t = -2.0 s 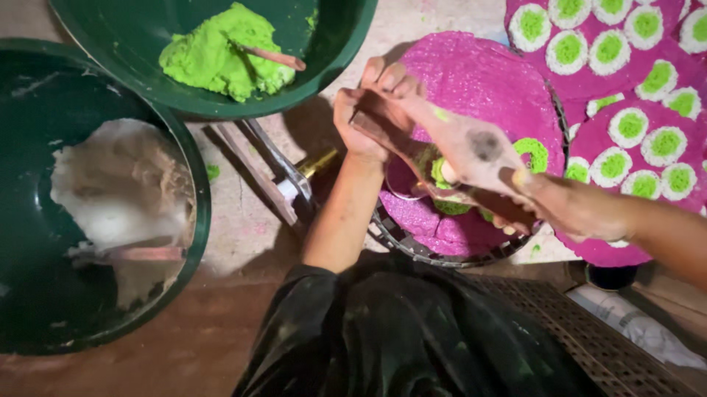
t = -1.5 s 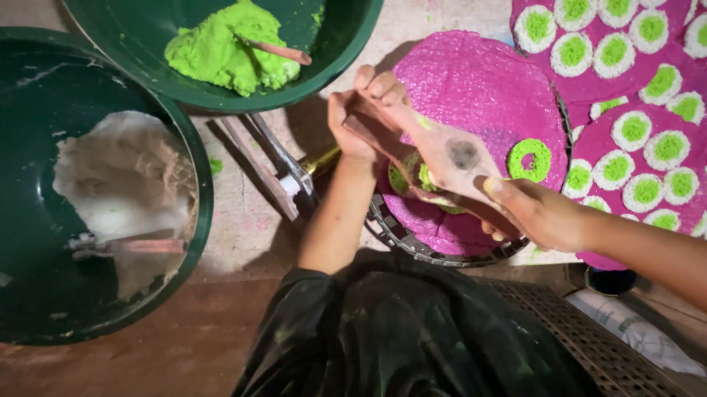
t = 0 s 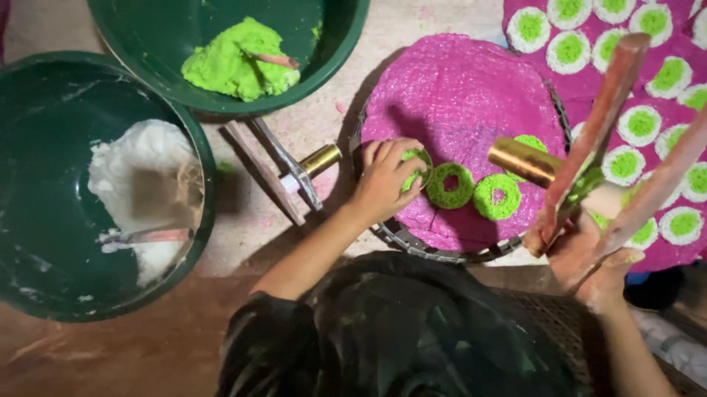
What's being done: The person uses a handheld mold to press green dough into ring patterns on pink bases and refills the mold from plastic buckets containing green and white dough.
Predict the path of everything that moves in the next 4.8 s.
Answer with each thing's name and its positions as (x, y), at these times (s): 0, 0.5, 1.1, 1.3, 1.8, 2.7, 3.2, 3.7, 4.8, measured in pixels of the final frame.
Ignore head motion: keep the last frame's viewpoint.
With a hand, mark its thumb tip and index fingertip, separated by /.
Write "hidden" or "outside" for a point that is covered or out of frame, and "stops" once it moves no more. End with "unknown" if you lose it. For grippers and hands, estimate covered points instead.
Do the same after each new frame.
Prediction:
wooden dough press with brass barrel: (591, 193) (601, 192) (603, 189) (594, 197) (530, 176) (407, 146) (384, 130) (517, 138) (434, 342)
thin pale ring mold: (410, 170) (415, 169) (423, 125) (423, 125) (399, 154) (390, 93) stops
left hand: (420, 181)/(422, 167) (414, 196)/(404, 132) (380, 113)/(369, 60) (367, 153)/(373, 114) (400, 172)/(395, 133) (302, 102)/(323, 105) (290, 76)/(305, 87) (395, 159)/(388, 101) (397, 335)/(424, 306)
right hand: (642, 240)/(552, 208) (644, 260)/(562, 213) (645, 252)/(565, 206) (635, 259)/(558, 206) (560, 220)/(514, 210) (441, 156)/(458, 177) (419, 149)/(423, 147) (568, 171)/(534, 190) (505, 303)/(494, 270)

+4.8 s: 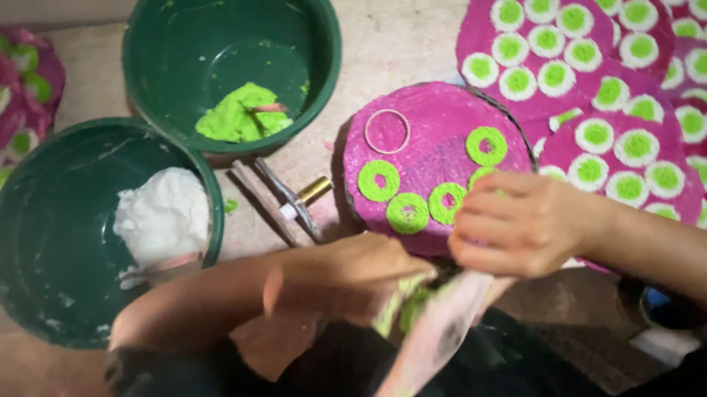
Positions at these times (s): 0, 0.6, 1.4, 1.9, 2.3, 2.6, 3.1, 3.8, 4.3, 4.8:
wooden dough press with brass barrel: (425, 309) (165, 241) (105, 91) (105, 95) (96, 84) (134, 108) (144, 109) (128, 106) (144, 96) (101, 59)
wooden spatula for green dough: (266, 108) (266, 108) (251, 119) (261, 131) (248, 152) (275, 118) (227, 100) (208, 97) (218, 99) (237, 123)
left hand: (396, 311)/(416, 284) (112, 264)/(155, 235) (131, 87)/(107, 70) (124, 87)/(92, 66) (118, 81)/(89, 63) (147, 107)/(137, 78) (161, 131)/(146, 97) (166, 119)/(145, 81) (158, 99)/(143, 72) (138, 70)/(101, 36)
right hand: (476, 268)/(460, 238) (283, 175)/(280, 181) (249, 126)/(249, 123) (240, 142)/(234, 135) (212, 154)/(202, 147) (230, 118)/(223, 109) (157, 110)/(145, 105) (155, 84)/(161, 81) (162, 97)/(157, 90) (183, 120)/(171, 98)

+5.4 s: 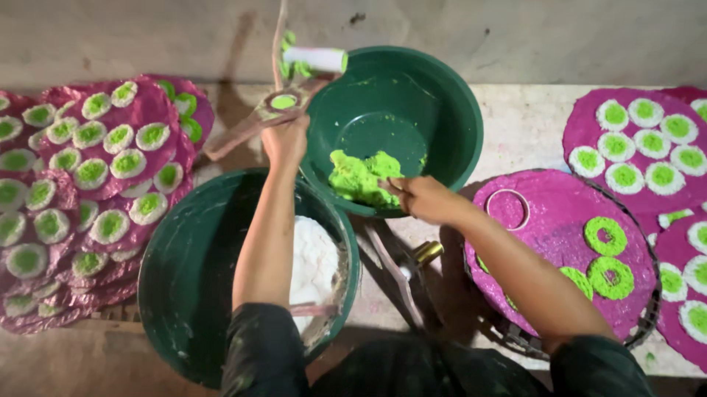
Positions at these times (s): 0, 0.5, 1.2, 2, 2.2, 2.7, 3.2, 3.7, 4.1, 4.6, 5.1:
wooden dough press with brass barrel: (287, 94) (478, 235) (643, 333) (695, 313) (672, 310) (658, 322) (642, 295) (617, 277) (602, 280) (598, 283) (586, 271)
thin pale ring mold: (507, 210) (507, 210) (507, 210) (507, 210) (529, 282) (553, 294) stops
round woven tray with pink sheet: (560, 262) (560, 262) (560, 262) (590, 278) (609, 277) stops
wooden spatula for green dough: (392, 186) (424, 196) stops
left hand: (310, 119)/(305, 116) (433, 265)/(441, 232) (584, 386)/(601, 353) (512, 288)/(491, 253) (540, 313)/(552, 294) (581, 280)/(573, 245) (565, 250)/(573, 233) (533, 238)/(541, 219) (511, 230)/(530, 222) (509, 232)/(526, 228) (505, 210)/(525, 212)
right hand: (401, 191)/(389, 179) (546, 220)/(573, 150) outside outside/(692, 357) (681, 395)/(679, 353) outside/(654, 360) (703, 313)/(676, 343) (676, 293)/(667, 326) (660, 299)/(643, 318) (641, 300)/(654, 340) (628, 296)/(612, 312)

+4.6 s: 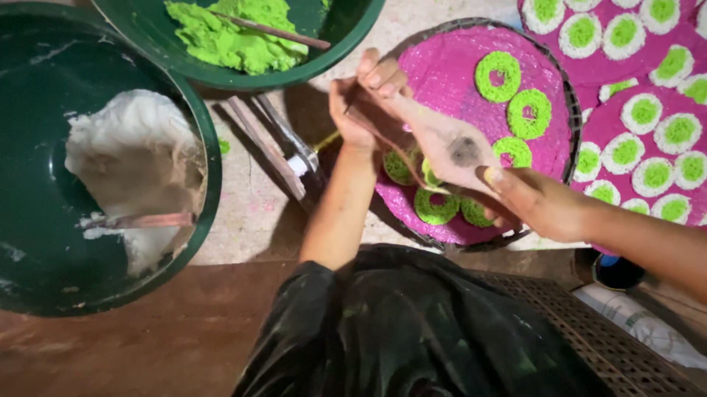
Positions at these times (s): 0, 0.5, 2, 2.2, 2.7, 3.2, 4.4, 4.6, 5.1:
wooden dough press with brass barrel: (442, 149) (428, 134) (630, 201) (624, 203) (625, 211) (618, 218) (502, 146) (493, 133) (514, 153)
thin pale ring mold: (405, 163) (405, 163) (405, 163) (405, 163) (416, 158) (461, 149) (465, 161) stops
left hand: (336, 78)/(362, 71) (322, 39)/(353, 44) (280, 5)/outside (259, 24)/outside (417, 188)/(430, 108) (466, 169)/(481, 95) (429, 61)/(441, 74) (424, 42)/(435, 62) (450, 75)/(476, 84)
right hand: (486, 168)/(492, 208) (470, 164)/(459, 181) (663, 265)/(580, 211) (654, 267)/(575, 219) (646, 270)/(577, 222) (634, 272)/(569, 224) (541, 166)/(528, 180) (529, 161)/(513, 161) (560, 183)/(547, 210)

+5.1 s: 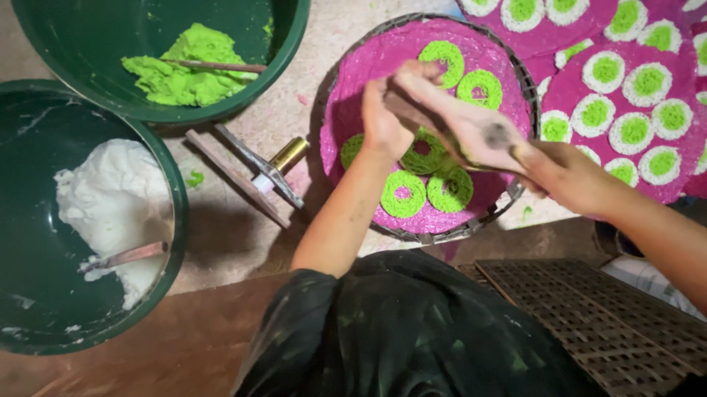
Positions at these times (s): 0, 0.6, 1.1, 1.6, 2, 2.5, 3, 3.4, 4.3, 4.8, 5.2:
wooden dough press with brass barrel: (470, 132) (603, 150) (597, 156) (583, 153) (569, 137) (434, 105) (395, 78) (390, 58) (549, 60) (630, 124) (456, 158)
thin pale ring mold: (421, 150) (436, 143) (433, 142) (428, 140) (396, 91) (389, 101) (389, 101) (389, 101) (398, 94) (353, 91) (348, 101)
left hand: (389, 73)/(415, 75) (436, 172)/(434, 108) (439, 163)/(450, 129) (432, 170)/(421, 97) (405, 121)/(377, 42) (316, 8)/(377, 11) (277, 26)/(313, 43) (273, 8)/(308, 24) (394, 129)/(390, 56) (355, 127)/(336, 44) (386, 196)/(397, 126)
right hand: (522, 151)/(522, 181) (648, 201)/(565, 202) (640, 205)/(559, 198) (623, 201)/(545, 188) (598, 188)/(530, 177) (487, 112)/(479, 157) (440, 77)/(456, 114) (433, 67)/(446, 83) (597, 99)/(540, 127) (648, 176)/(588, 185) (499, 209)/(499, 182)

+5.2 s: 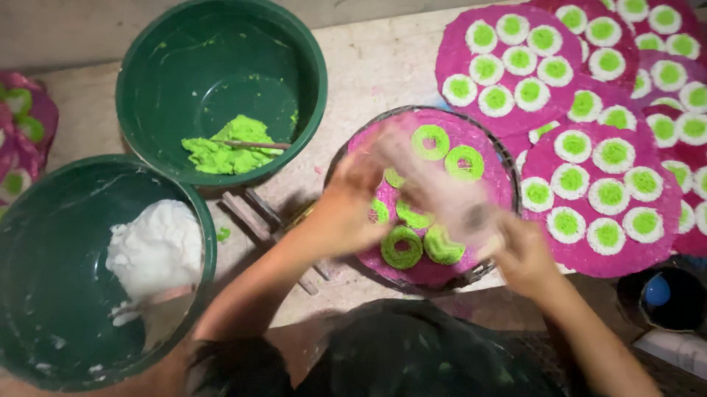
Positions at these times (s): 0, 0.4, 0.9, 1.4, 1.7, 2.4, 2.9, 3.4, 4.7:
wooden dough press with brass barrel: (442, 198) (320, 351) (146, 298) (38, 119) (7, 127) (94, 160) (129, 150) (82, 103) (141, 145)
wooden spatula for green dough: (254, 144) (254, 144) (254, 144) (214, 136) (255, 134) (180, 144) (168, 137) (189, 152) (183, 135)
left hand: (388, 230)/(395, 172) (329, 368)/(344, 335) (97, 308)/(131, 290) (79, 147)/(82, 140) (45, 144)/(13, 123) (122, 181)/(114, 156) (145, 168)/(130, 136) (110, 124)/(82, 89) (155, 154)/(149, 127)
right hand: (481, 239)/(480, 221) (361, 346)/(358, 287) (215, 329)/(241, 293) (181, 132)/(181, 102) (227, 137)/(231, 137) (140, 146)/(132, 142) (124, 160)/(117, 154) (160, 170)/(140, 145) (135, 138)/(132, 132)

